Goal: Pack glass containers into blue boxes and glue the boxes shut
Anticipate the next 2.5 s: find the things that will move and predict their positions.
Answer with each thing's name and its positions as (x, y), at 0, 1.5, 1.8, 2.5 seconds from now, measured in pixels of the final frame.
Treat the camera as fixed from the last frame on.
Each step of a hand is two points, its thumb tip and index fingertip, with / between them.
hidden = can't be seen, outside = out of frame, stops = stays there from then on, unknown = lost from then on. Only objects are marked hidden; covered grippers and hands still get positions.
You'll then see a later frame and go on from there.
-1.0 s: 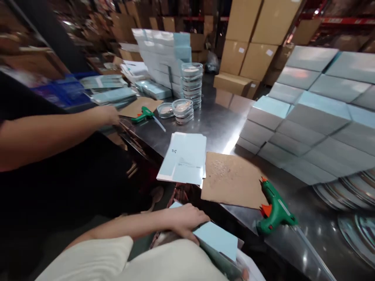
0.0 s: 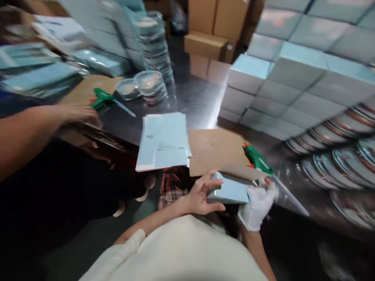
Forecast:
green hot glue gun: (257, 160) hidden (266, 190) (267, 166)
left hand: (223, 209)/(221, 183) (231, 188)/(229, 178) (225, 186)/(223, 177) (219, 185)/(216, 175)

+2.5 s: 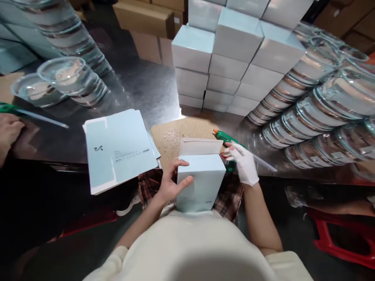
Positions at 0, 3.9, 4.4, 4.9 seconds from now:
light blue cardboard box: (199, 180) (230, 145) (197, 145) (191, 146)
green hot glue gun: (229, 144) (234, 167) stops
left hand: (190, 177)/(187, 167) (231, 167)/(215, 134) (184, 164)/(176, 140) (179, 166)/(178, 155)

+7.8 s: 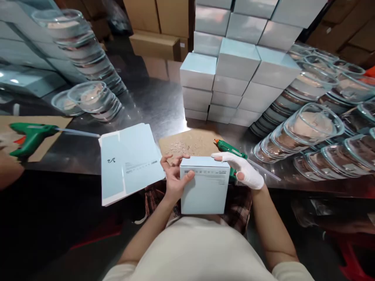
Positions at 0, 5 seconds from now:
light blue cardboard box: (204, 184) (200, 54)
left hand: (193, 172)/(180, 156) (134, 109)/(114, 91)
right hand: (230, 172)/(214, 160) (168, 109)/(178, 93)

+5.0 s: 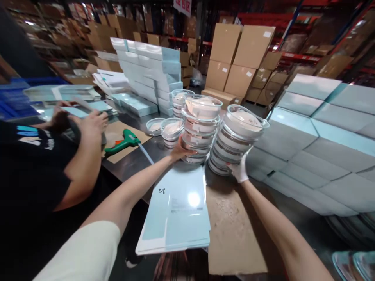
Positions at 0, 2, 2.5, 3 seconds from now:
left hand: (197, 152)/(188, 133) outside outside outside
right hand: (225, 161)/(236, 148) outside outside outside

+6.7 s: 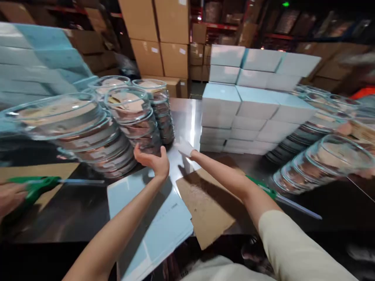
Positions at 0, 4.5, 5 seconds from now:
stack of glass containers: (137, 121) (160, 146) (160, 146)
light blue cardboard box: (151, 226) (151, 226) (145, 212)
left hand: (164, 148)/(138, 144) (362, 249)/(312, 189) (126, 227)/(94, 237)

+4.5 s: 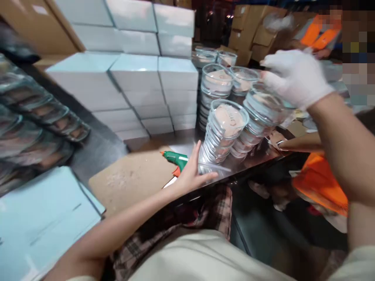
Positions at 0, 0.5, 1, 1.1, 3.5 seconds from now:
light blue cardboard box: (41, 219) (23, 225) outside outside (127, 231)
left hand: (218, 174)/(201, 141) outside outside outside (131, 243)/(123, 233)

